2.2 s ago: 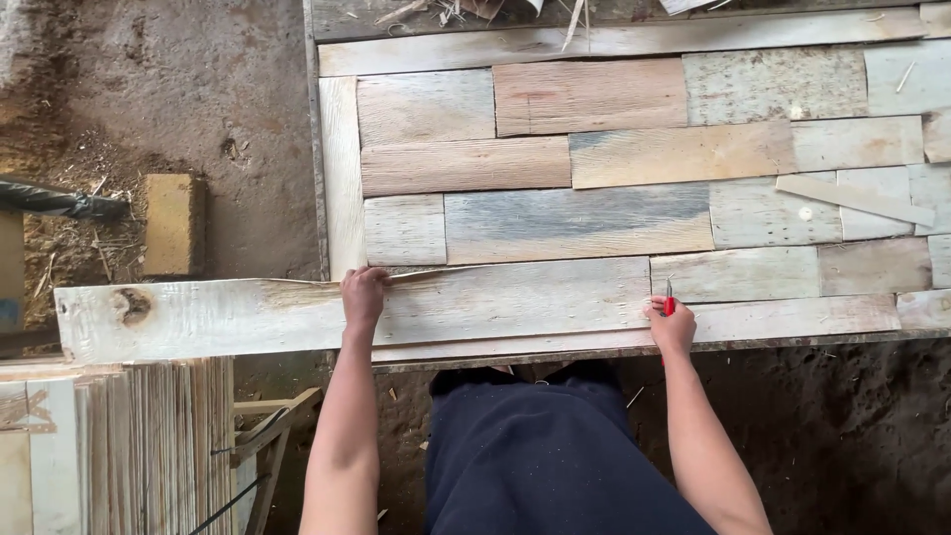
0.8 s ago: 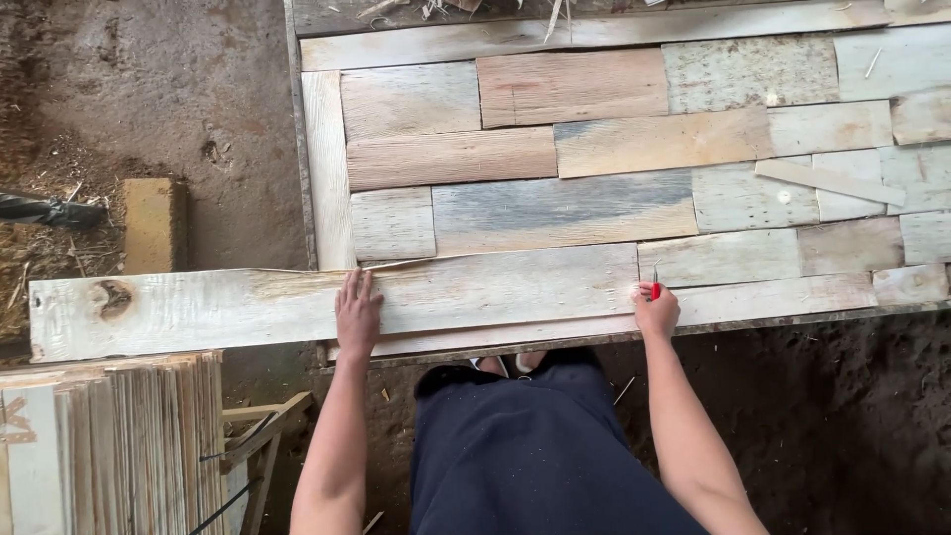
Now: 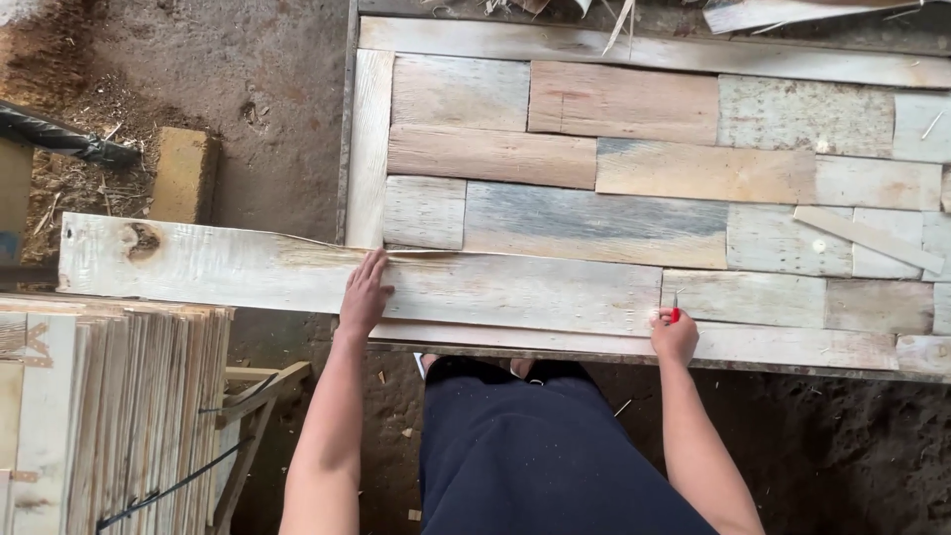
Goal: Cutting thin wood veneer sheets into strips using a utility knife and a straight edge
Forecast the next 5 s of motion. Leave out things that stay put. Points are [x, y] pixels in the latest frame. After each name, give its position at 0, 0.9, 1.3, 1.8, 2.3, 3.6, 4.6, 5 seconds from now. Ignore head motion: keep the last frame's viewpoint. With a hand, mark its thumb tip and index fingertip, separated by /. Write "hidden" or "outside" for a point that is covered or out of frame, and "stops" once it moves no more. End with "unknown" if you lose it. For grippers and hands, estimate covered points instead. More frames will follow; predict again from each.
long pale veneer sheet with a dark knot: [357, 281] [358, 283] [353, 285] [349, 283] [350, 283] [359, 283] [482, 239] [526, 228]
red utility knife: [675, 315] [384, 277] [380, 277] [377, 277] [382, 292] [409, 349] [554, 306] [618, 281]
left hand: [396, 291]/[389, 258] [371, 291]/[372, 258] [361, 286]/[369, 261] [363, 281]/[369, 261] [367, 287]/[369, 258] [365, 263]/[365, 253] [499, 212]/[500, 205] [537, 195]/[539, 191]
right hand: [652, 323]/[657, 316] [368, 269]/[380, 280] [364, 274]/[383, 281] [361, 276]/[378, 286] [371, 292]/[385, 302] [395, 338]/[397, 346] [542, 295]/[538, 303] [604, 270]/[598, 275]

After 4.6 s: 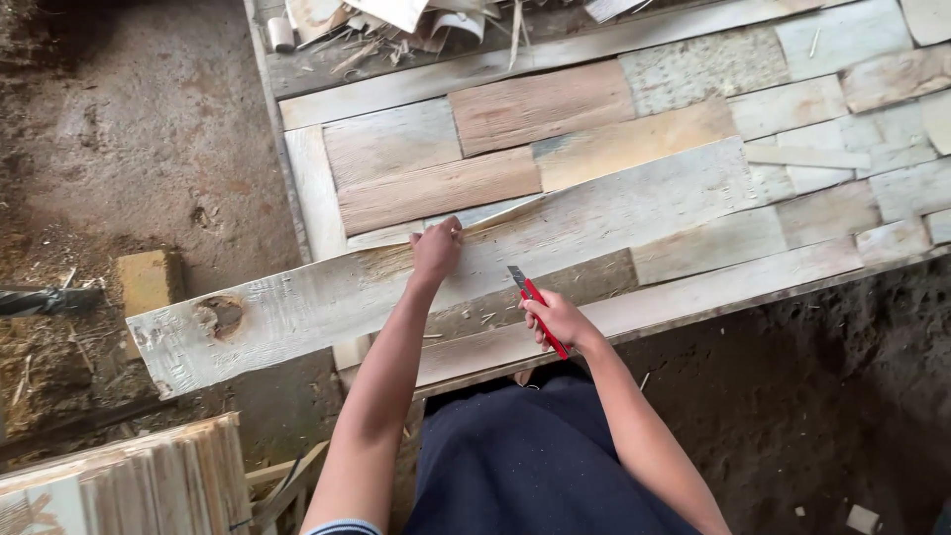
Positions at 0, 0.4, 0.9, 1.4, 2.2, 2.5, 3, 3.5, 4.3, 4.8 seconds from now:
long pale veneer sheet with a dark knot: [453, 267] [488, 249] [474, 252] [462, 262] [458, 268] [463, 267] stops
red utility knife: [538, 309] [589, 266] [672, 208] [786, 156] [768, 174] [774, 153] [752, 139] [750, 138] [772, 165] [768, 167]
left hand: [461, 237]/[461, 231] [492, 210]/[493, 207] [482, 213]/[482, 210] [469, 220]/[470, 218] stops
right hand: [524, 303]/[523, 310] [573, 261]/[570, 267] [660, 192]/[662, 201] [758, 141]/[779, 157] [762, 145]/[774, 167] [764, 132]/[782, 140] [733, 137]/[743, 133] [732, 136]/[745, 133] [755, 139]/[774, 165] [763, 143]/[772, 163]

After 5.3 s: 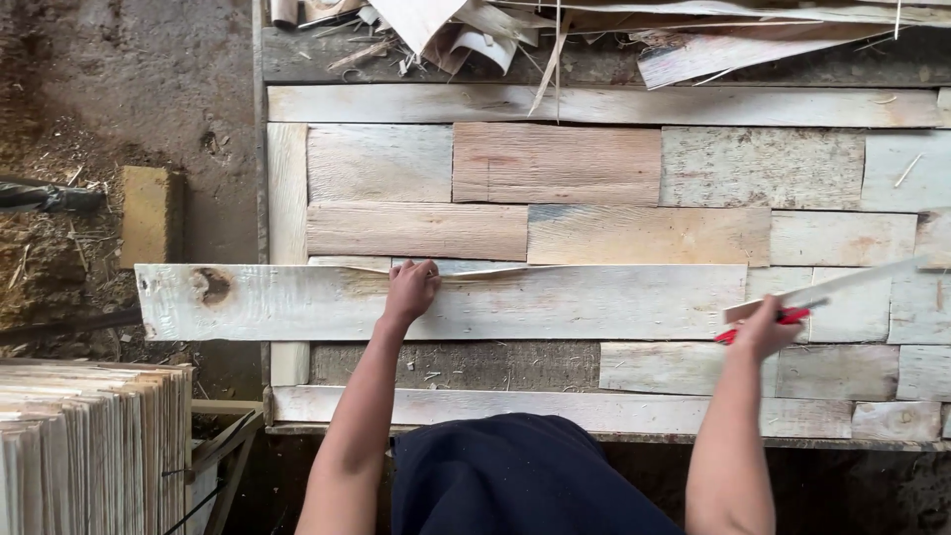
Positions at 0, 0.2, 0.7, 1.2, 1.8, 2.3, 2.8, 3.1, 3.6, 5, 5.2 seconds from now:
long pale veneer sheet with a dark knot: [440, 306] [434, 306] [420, 314] stops
red utility knife: [765, 324] [664, 323] [482, 349] [456, 360] [454, 362] [454, 363] [457, 363] [458, 362] [456, 363] [441, 314] [441, 311]
narrow wooden straight edge: [820, 290] [691, 268] [451, 296] [424, 315] stops
left hand: [438, 278]/[436, 278] [430, 276]/[428, 266] [454, 313]/[450, 295] [429, 331]/[415, 303] [432, 334]/[430, 293] [433, 334]/[432, 293] [434, 335]/[431, 294] [434, 336]/[432, 294] [434, 336]/[434, 295] [433, 331]/[436, 296] [431, 325]/[436, 296]
right hand: [774, 297]/[788, 305] [647, 306]/[663, 306] [449, 354]/[471, 344] [435, 362]/[439, 355] [435, 362]/[439, 355] [434, 366]/[439, 360] [435, 366]/[440, 362] [438, 366]/[443, 361] [436, 366]/[441, 361] [427, 323]/[441, 319] [427, 321]/[440, 318]

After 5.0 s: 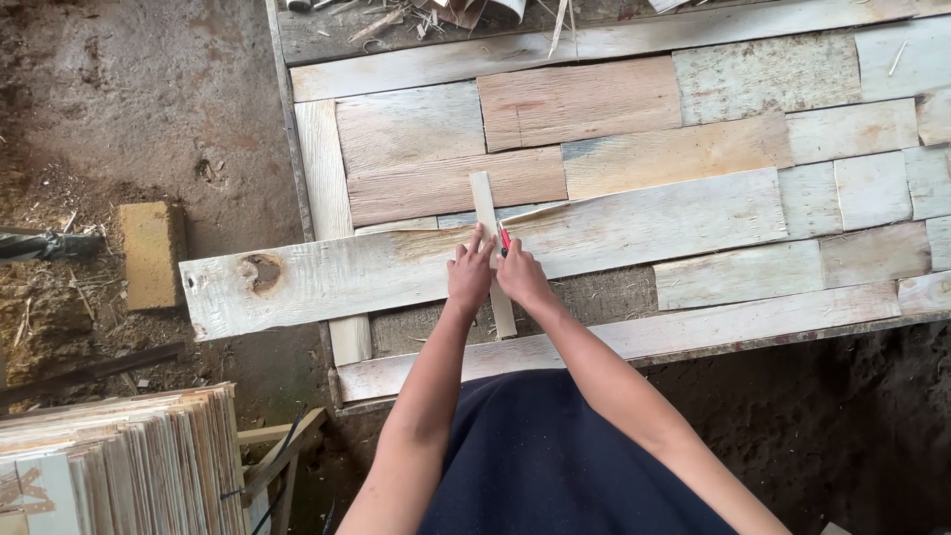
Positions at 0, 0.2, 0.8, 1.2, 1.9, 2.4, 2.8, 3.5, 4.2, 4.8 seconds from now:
red utility knife: [508, 248] [507, 245] [505, 245] [506, 259] [515, 299] [523, 284] [509, 247] [506, 243] [506, 250] [515, 290]
right hand: [497, 258]/[507, 255] [496, 257]/[506, 255] [495, 255]/[506, 252] [498, 272]/[508, 269] [506, 311]/[516, 309] [511, 293]/[525, 299] [498, 256]/[510, 258] [495, 249]/[508, 251] [495, 259]/[509, 259] [505, 301]/[517, 302]

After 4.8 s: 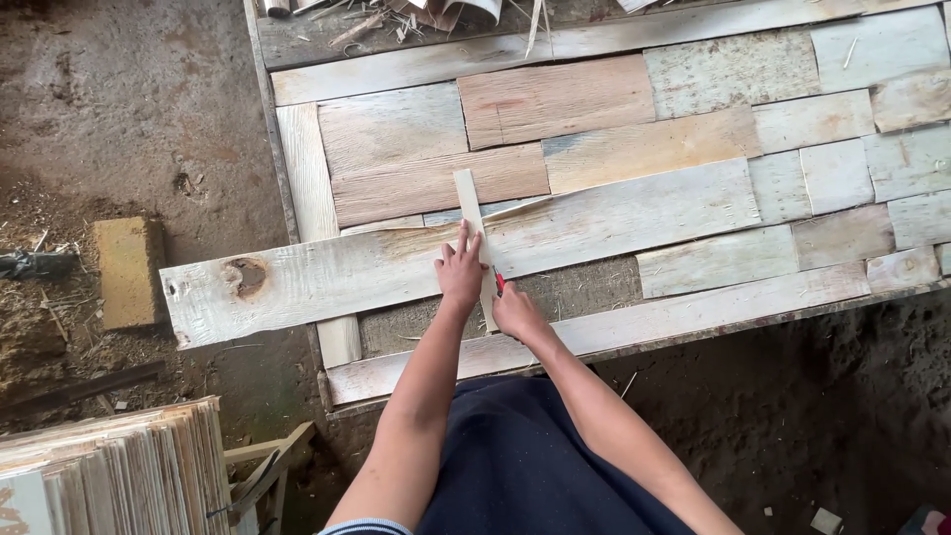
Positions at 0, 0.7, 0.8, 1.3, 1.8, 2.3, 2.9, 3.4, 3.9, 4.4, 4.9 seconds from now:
long pale veneer sheet with a dark knot: [465, 257] [465, 257] [465, 257] [465, 257] [465, 257] [465, 257] [479, 261] [503, 272] [499, 295] [492, 307] [477, 311]
red utility knife: [502, 285] [514, 294] [508, 288] [539, 262] [689, 156] [648, 179] [621, 160] stops
narrow wooden straight edge: [478, 251] [479, 252] [481, 248] [498, 223] [650, 118] [648, 128] stops
left hand: [486, 270]/[479, 235] [486, 271]/[476, 235] [488, 271]/[472, 231] [467, 259]/[462, 236] [480, 241]/[478, 222] [482, 234]/[479, 231] [484, 236]/[481, 238] [488, 233]/[476, 252] [482, 243]/[469, 277] [469, 248]/[462, 285] [478, 257]/[470, 291]
right hand: [493, 296]/[505, 298] [494, 316]/[516, 310] [480, 314]/[511, 298] [517, 294]/[534, 271] [658, 174]/[694, 159] [645, 189]/[655, 175] [576, 187]/[577, 191] [584, 191]/[589, 217] [592, 198]/[600, 228] [611, 236]/[607, 262] [530, 295]/[532, 291]

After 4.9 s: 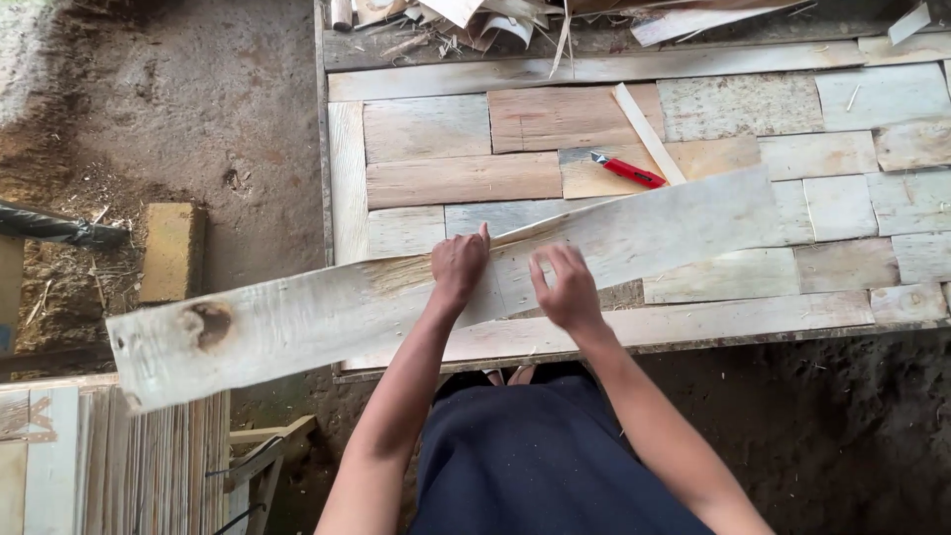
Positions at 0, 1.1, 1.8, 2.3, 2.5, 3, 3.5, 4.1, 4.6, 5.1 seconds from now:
long pale veneer sheet with a dark knot: [483, 282] [507, 303] [508, 300] [505, 297] [502, 297] [511, 287] [519, 250] [516, 242] [517, 255] [514, 257]
left hand: [488, 230]/[478, 264] [508, 248]/[493, 278] [505, 249]/[489, 283] [493, 240]/[482, 277] [484, 235]/[479, 276] [487, 277]/[474, 242] [460, 250]/[464, 243] [469, 275]/[515, 245] [470, 298]/[508, 264] [467, 264]/[469, 239]
right hand: [531, 261]/[533, 260] [511, 252]/[524, 276] [509, 250]/[522, 276] [500, 244]/[518, 272] [510, 238]/[534, 267] [523, 277]/[537, 246] [563, 219]/[552, 223] [563, 243]/[543, 232] [553, 284]/[536, 243] [557, 284]/[537, 246]

